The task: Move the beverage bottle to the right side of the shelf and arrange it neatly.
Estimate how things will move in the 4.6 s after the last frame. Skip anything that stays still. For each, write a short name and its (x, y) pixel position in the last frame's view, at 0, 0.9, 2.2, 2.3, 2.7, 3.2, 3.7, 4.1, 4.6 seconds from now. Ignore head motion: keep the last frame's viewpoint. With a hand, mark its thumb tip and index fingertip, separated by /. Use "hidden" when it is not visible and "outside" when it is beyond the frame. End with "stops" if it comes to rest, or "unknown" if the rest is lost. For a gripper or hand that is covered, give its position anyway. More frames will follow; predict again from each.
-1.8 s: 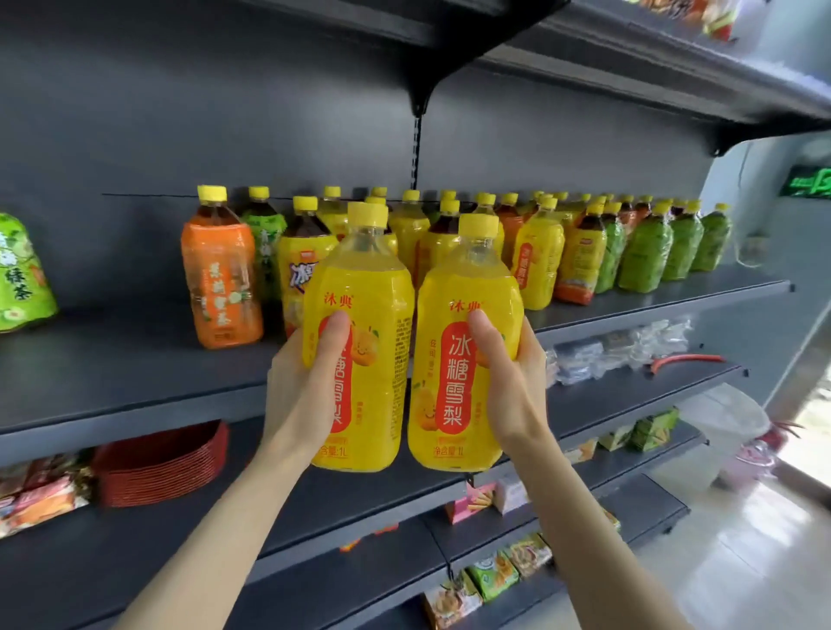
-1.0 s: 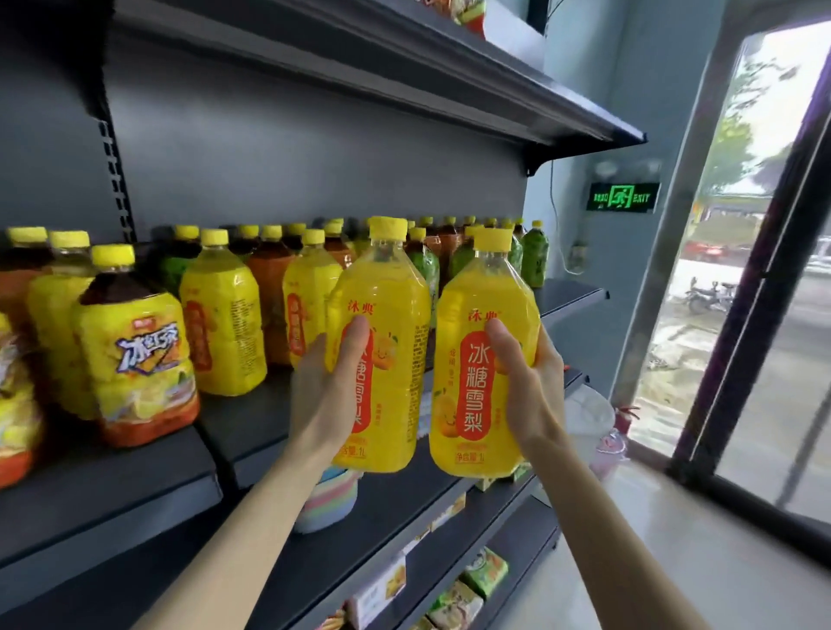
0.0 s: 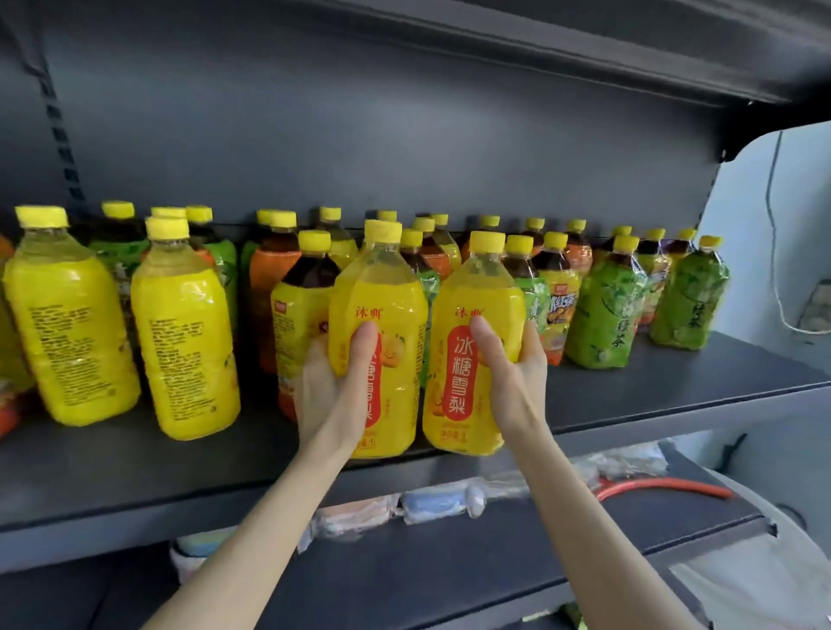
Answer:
yellow pear drink bottle: (378, 346) (401, 339) (418, 333) stops
yellow pear drink bottle: (474, 351) (480, 334) (477, 320) (478, 320) (478, 320) (491, 316) stops
left hand: (365, 324)/(367, 320) (408, 327)/(370, 319) (423, 323)/(383, 308) (426, 322)/(383, 306) (431, 327)/(384, 311) (342, 339)/(341, 345) outside outside outside
right hand: (472, 322)/(482, 311) (488, 313)/(490, 306) (489, 309)/(509, 292) (490, 312)/(510, 292) (496, 319)/(513, 295) (464, 319)/(447, 330) (201, 366)/(195, 372) (211, 352)/(244, 334) (265, 335)/(348, 312)

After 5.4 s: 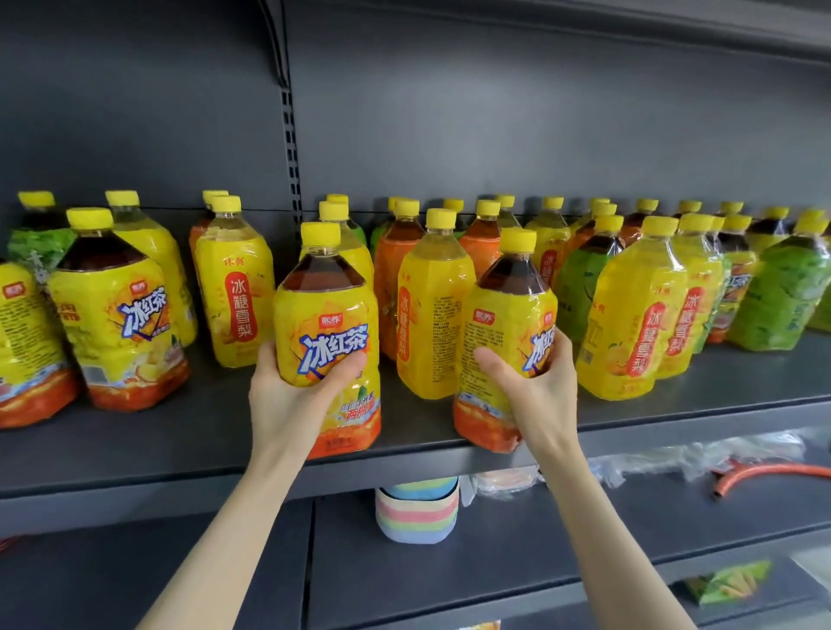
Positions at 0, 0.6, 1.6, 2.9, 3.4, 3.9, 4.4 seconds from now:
iced black tea bottle: (327, 346) (677, 403) outside (830, 278) (811, 273) outside outside
iced black tea bottle: (505, 346) outside outside outside outside stops
left hand: (368, 354)/(317, 327) (796, 421)/(682, 377) outside outside/(796, 274) (821, 275)/(776, 272) (829, 276)/(785, 271) (827, 285)/(786, 270)
right hand: (471, 347)/(525, 320) outside outside outside outside outside outside

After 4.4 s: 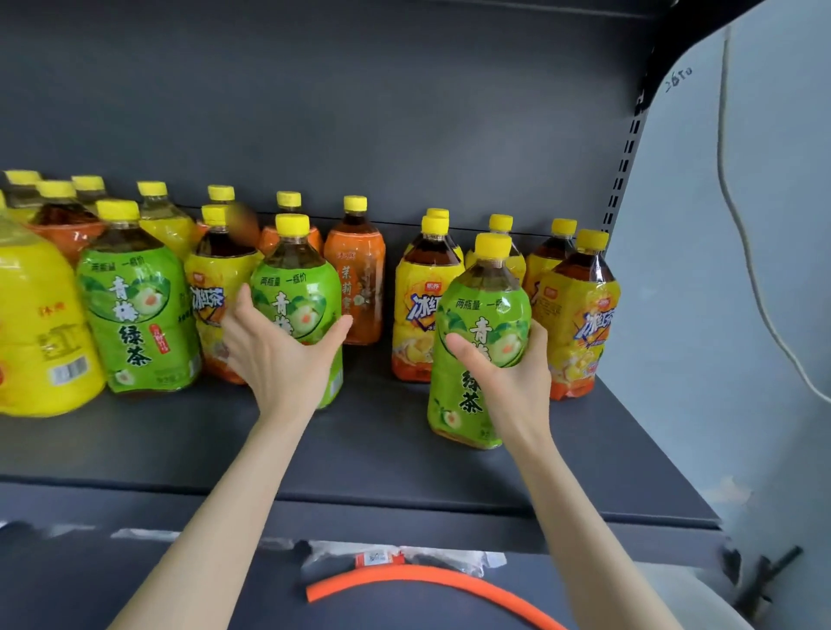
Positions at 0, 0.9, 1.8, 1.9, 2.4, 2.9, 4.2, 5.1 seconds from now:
yellow pear drink bottle: (32, 318) (32, 318) (32, 318) (32, 318) (32, 318) (32, 318) (32, 318) outside
yellow pear drink bottle: (24, 312) (24, 312) (24, 312) (24, 312) (24, 312) (24, 312) (24, 312) outside
green plum tea bottle: (479, 348) (426, 381) outside outside outside outside outside outside
green plum tea bottle: (297, 312) (288, 378) outside outside outside outside outside outside
left hand: (349, 318)/(248, 287) (316, 379)/(274, 348) outside outside outside outside outside outside
right hand: (447, 339)/(501, 309) (403, 375)/(426, 334) outside outside outside outside outside outside

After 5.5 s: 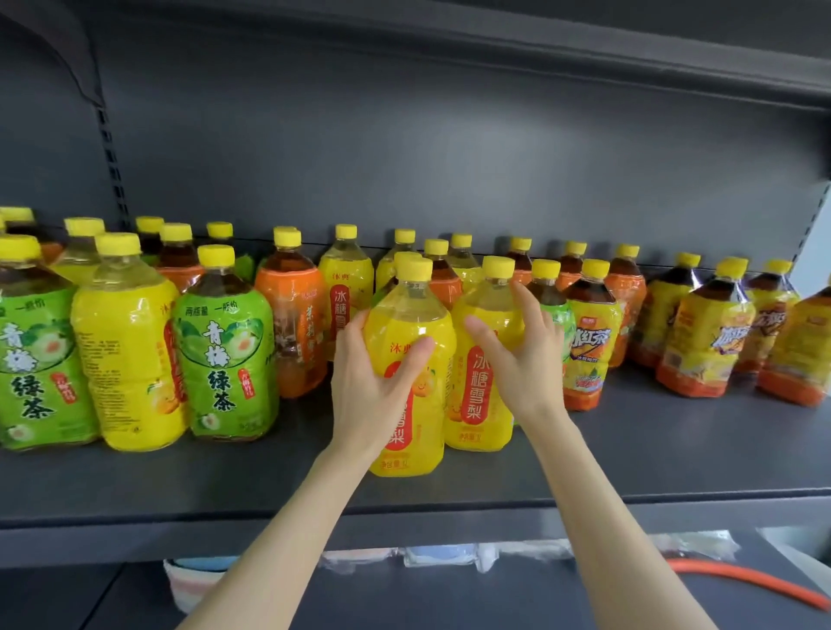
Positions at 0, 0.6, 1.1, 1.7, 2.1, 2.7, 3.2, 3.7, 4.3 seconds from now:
yellow pear drink bottle: (409, 370) (475, 369) (495, 351) (400, 353) stops
yellow pear drink bottle: (487, 360) (582, 380) (610, 370) (630, 366) (633, 366) (546, 354) stops
green plum tea bottle: (551, 305) (551, 305) (551, 305) (537, 350) (571, 380) (483, 395) (479, 395) (480, 389) (399, 399)
green plum tea bottle: (413, 335) (413, 335) (413, 335) (413, 335) (413, 335) (413, 335) (413, 335) (396, 344) (264, 397)
left hand: (428, 337)/(378, 302) (502, 343)/(433, 301) (503, 318)/(445, 291) (574, 261)/(530, 243) (614, 280)/(571, 250) (527, 279)/(485, 251) (462, 308)/(478, 303) (397, 326)/(375, 319) (239, 374)/(240, 350)
right hand: (471, 314)/(512, 276) (575, 333)/(618, 289) (624, 326)/(648, 289) (645, 327)/(671, 290) (650, 330)/(671, 292) (554, 314)/(579, 281) (487, 399)/(501, 349) (479, 391)/(500, 354) (383, 403)/(411, 363)

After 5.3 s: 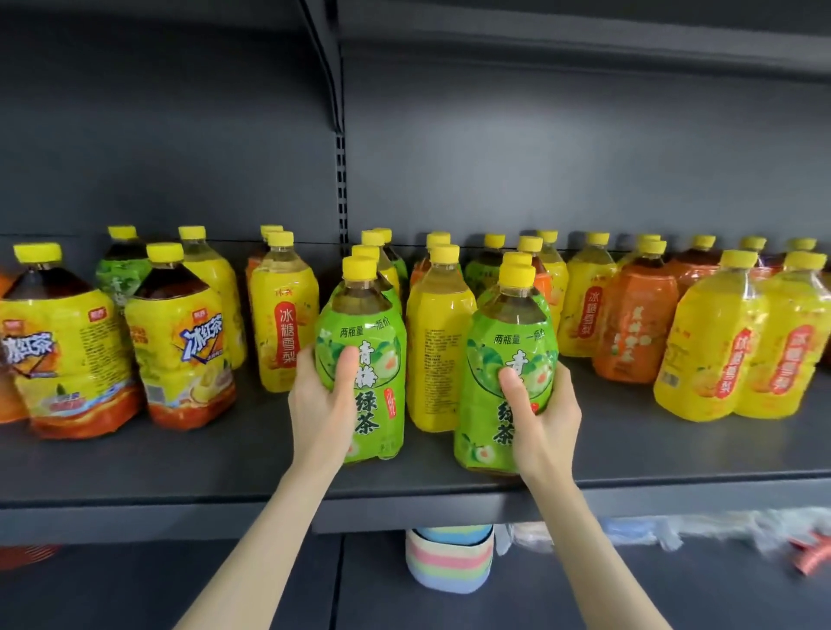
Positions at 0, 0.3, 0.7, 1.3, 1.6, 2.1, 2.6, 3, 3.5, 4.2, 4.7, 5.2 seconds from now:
green plum tea bottle: (367, 261) (367, 261) (367, 261) hidden hidden hidden hidden hidden hidden (351, 282) (387, 300) (405, 303)
green plum tea bottle: (361, 365) (360, 367) (366, 368) (365, 367) (364, 373) (357, 371) (352, 374) (342, 416) (342, 416) (353, 372) (391, 368) (416, 365)
yellow pear drink bottle: (440, 343) (440, 343) (440, 343) (440, 343) (440, 343) (434, 343) (458, 226) (493, 300) (456, 427) (466, 412) (476, 401) (478, 407)
left hand: (355, 341)/(339, 334) (350, 352)/(331, 332) (350, 351)/(330, 331) (378, 351)/(328, 319) (373, 270)/(340, 243) (363, 277)/(356, 268) (355, 275)/(350, 261) (362, 268)/(385, 247) (433, 386)/(445, 339) (367, 363)/(324, 310) (384, 340)/(363, 308) (349, 282)/(335, 268)
right hand: (507, 368)/(521, 355) (507, 365)/(538, 346) (512, 369)/(543, 345) (505, 338)/(548, 301) (433, 252)/(454, 216) (416, 255)/(435, 256) (492, 99)/(519, 84) (581, 94)/(564, 102) (530, 329)/(530, 272) (478, 380)/(483, 348) (472, 371)/(489, 346) (476, 384)/(494, 352)

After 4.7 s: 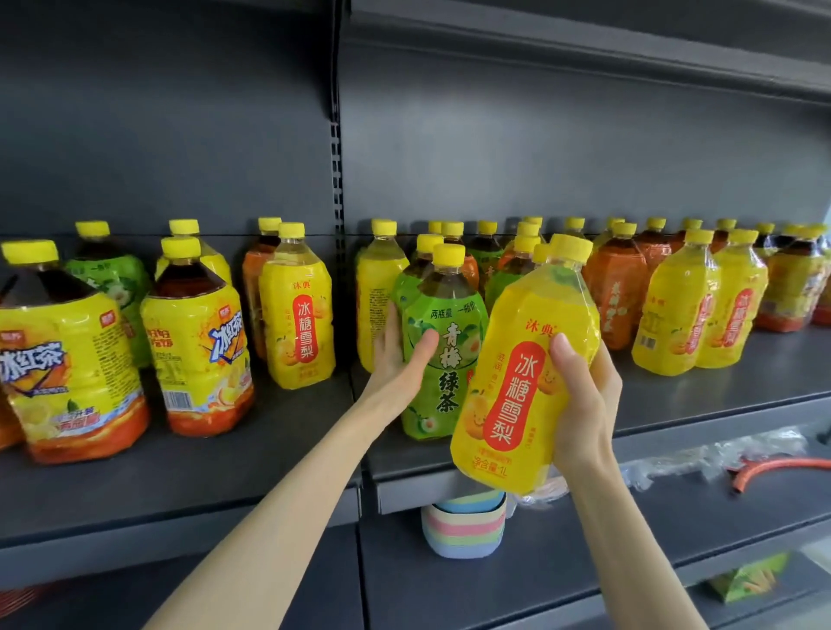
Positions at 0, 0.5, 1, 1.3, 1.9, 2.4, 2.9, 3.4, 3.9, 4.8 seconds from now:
yellow pear drink bottle: (526, 370) (525, 375) (531, 376) (529, 375) (576, 397) outside outside (735, 329) (711, 326) (650, 318)
yellow pear drink bottle: (379, 292) (379, 292) (371, 302) (364, 320) (436, 392) outside (765, 357) (659, 314) (676, 300) (676, 300)
left hand: (438, 321)/(392, 295) (375, 271)/(350, 258) (383, 271)/(347, 251) (366, 287)/(341, 259) (386, 321)/(418, 306) (802, 414)/(788, 387) (746, 307)/(693, 291) (664, 277)/(613, 264) (689, 307)/(644, 298) (710, 309)/(620, 300)
right hand: (550, 339)/(543, 318) (552, 350)/(545, 323) (540, 348)/(547, 325) (551, 350)/(546, 325) (613, 380)/(589, 346) outside outside (772, 314)/(757, 287) (753, 309)/(728, 284) (733, 280)/(761, 256)

